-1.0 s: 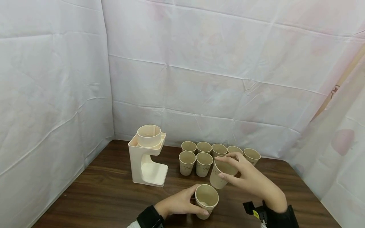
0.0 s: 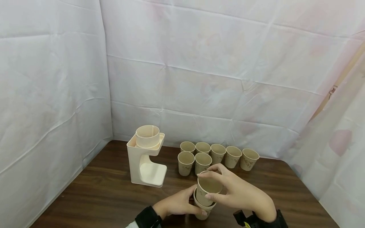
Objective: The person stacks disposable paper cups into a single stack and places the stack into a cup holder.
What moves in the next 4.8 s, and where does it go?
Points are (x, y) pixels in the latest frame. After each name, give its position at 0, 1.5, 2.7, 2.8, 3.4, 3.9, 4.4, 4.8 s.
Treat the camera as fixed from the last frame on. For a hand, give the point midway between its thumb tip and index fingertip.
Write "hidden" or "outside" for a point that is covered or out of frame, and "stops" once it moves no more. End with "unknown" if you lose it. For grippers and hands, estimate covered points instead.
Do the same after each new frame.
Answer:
beige paper cup: (208, 188) (205, 197) stops
right hand: (203, 188) (198, 202) (202, 180) (203, 178) (206, 168) (204, 164) (200, 161) (197, 160)

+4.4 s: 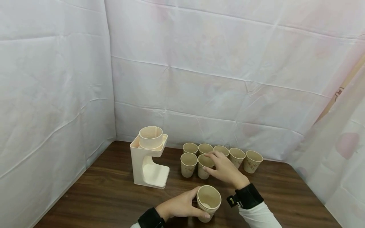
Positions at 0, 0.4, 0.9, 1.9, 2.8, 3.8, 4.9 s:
beige paper cup: (205, 166) (205, 166) (205, 166) (205, 167) (208, 168) (220, 161) (218, 181)
right hand: (204, 163) (200, 161) (198, 162) (199, 164) (201, 162) (216, 156) (214, 177)

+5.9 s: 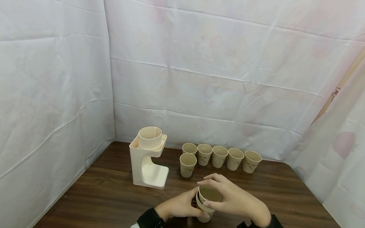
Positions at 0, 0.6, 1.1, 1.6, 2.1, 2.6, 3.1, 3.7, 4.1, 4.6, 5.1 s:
right hand: (200, 196) (199, 201) (199, 201) (200, 198) (202, 191) (203, 179) (199, 169) (193, 163) (188, 161) (182, 161) (181, 162)

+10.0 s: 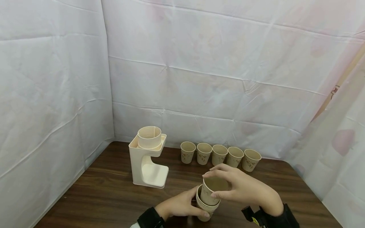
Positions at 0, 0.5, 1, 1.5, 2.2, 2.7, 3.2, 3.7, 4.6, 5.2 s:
beige paper cup: (214, 188) (212, 191) (210, 195) stops
right hand: (208, 188) (205, 194) (203, 198) (202, 201) (202, 199) (203, 197) (212, 187) (229, 175) (251, 165) (257, 159)

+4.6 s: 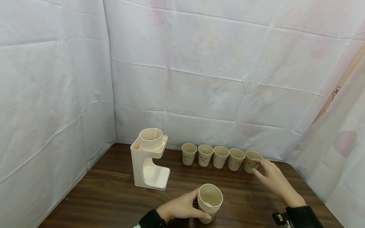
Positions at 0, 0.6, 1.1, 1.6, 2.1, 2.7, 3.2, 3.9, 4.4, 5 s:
beige paper cup: (252, 161) (252, 161) (252, 161) (251, 162) (251, 161) (252, 162) (252, 163) (254, 164) (250, 164) (244, 167)
right hand: (253, 166) (259, 161) (257, 159) (254, 157) (251, 156) (251, 155) (251, 156) (252, 156) (249, 157) (243, 160)

